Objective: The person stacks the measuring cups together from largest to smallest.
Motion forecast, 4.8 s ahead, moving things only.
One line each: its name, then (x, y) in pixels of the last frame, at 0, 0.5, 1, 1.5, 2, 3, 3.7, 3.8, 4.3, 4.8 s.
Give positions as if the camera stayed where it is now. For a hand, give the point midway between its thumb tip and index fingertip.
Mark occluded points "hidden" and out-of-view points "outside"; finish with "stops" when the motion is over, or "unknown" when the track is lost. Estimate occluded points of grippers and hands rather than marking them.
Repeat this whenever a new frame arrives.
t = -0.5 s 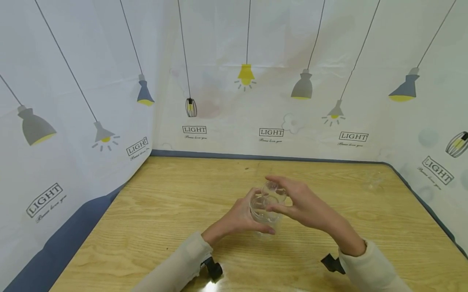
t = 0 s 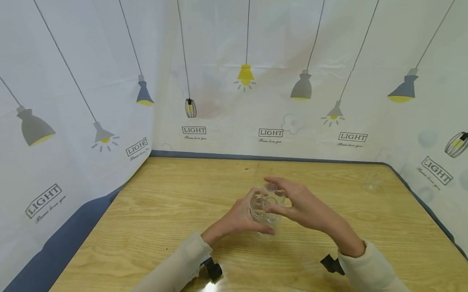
clear plastic measuring cup: (272, 199) (270, 200) (269, 201) (267, 203) stops
right hand: (264, 191) (262, 194) (260, 196) (258, 198) (258, 198) (257, 200) (258, 205) (259, 208) (264, 215) (264, 215)

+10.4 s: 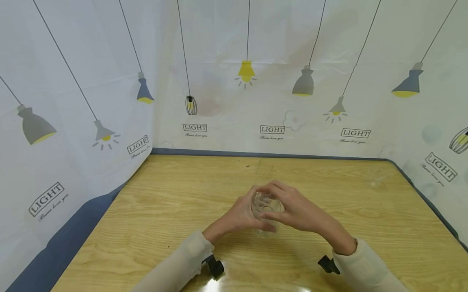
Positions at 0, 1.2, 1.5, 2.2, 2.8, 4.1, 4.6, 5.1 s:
right hand: (258, 201) (258, 201) (258, 202) (266, 212) stops

